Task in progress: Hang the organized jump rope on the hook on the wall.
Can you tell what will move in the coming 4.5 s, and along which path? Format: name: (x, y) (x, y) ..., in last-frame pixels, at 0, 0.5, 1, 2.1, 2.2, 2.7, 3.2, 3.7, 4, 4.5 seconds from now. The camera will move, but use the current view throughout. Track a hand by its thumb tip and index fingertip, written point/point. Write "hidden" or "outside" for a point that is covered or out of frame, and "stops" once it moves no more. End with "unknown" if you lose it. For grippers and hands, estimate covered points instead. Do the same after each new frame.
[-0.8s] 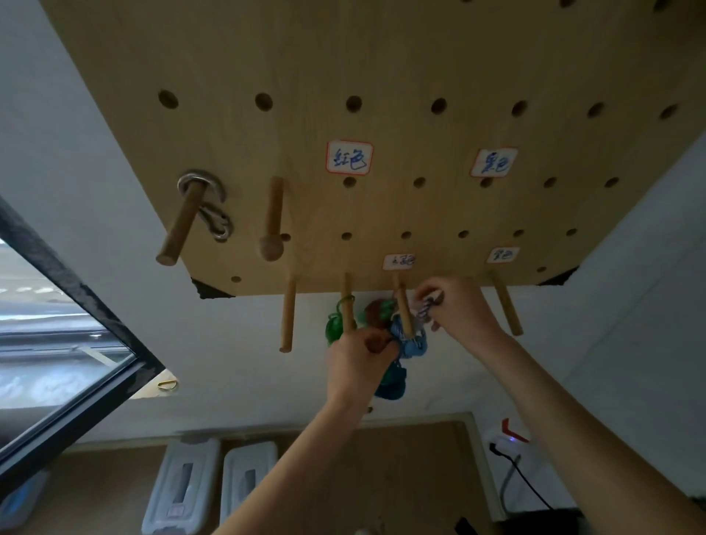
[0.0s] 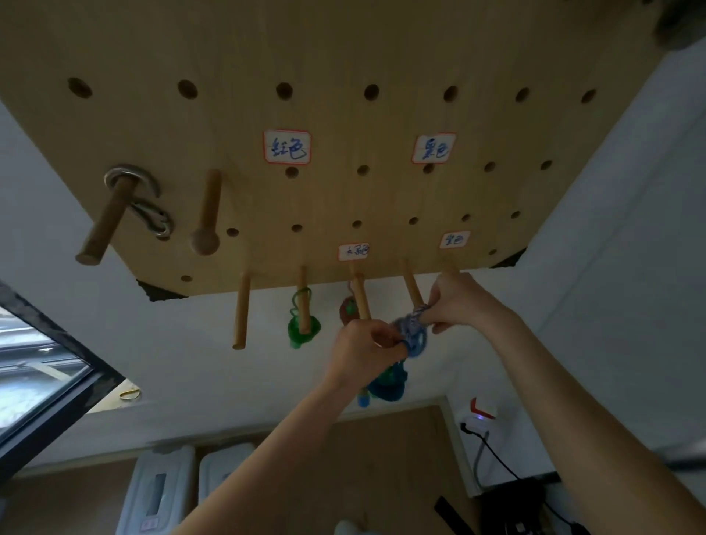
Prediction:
blue-and-white striped jump rope: (411, 334) (422, 331) (388, 332) (388, 332) (388, 332) (388, 332) (388, 332) (388, 332) (390, 335) (408, 328)
dark blue jump rope with green handles: (388, 381) (422, 361) (477, 350) (445, 324) (445, 324) (445, 324) (445, 324) (445, 324) (447, 321) (451, 317)
tan jump rope with blue handles: (363, 394) (386, 383) (449, 380) (314, 380) (279, 385) (276, 330) (278, 336) (279, 341) (256, 335) (256, 335)
left hand: (401, 343)/(401, 336) (414, 334)/(420, 338) (463, 316)/(469, 327) (297, 361)/(299, 361) (256, 356)/(260, 353) (242, 298)/(233, 288) (249, 289)/(244, 288) (246, 298)/(251, 273) (311, 297)/(317, 279) (415, 278)/(409, 279)
right hand: (410, 323)/(424, 318) (422, 283)/(427, 275) (481, 325)/(478, 317) (307, 360)/(306, 358) (270, 353)/(270, 353) (255, 295)/(253, 297) (292, 275)/(298, 282) (348, 268)/(350, 274) (388, 273)/(392, 278) (455, 289)/(470, 296)

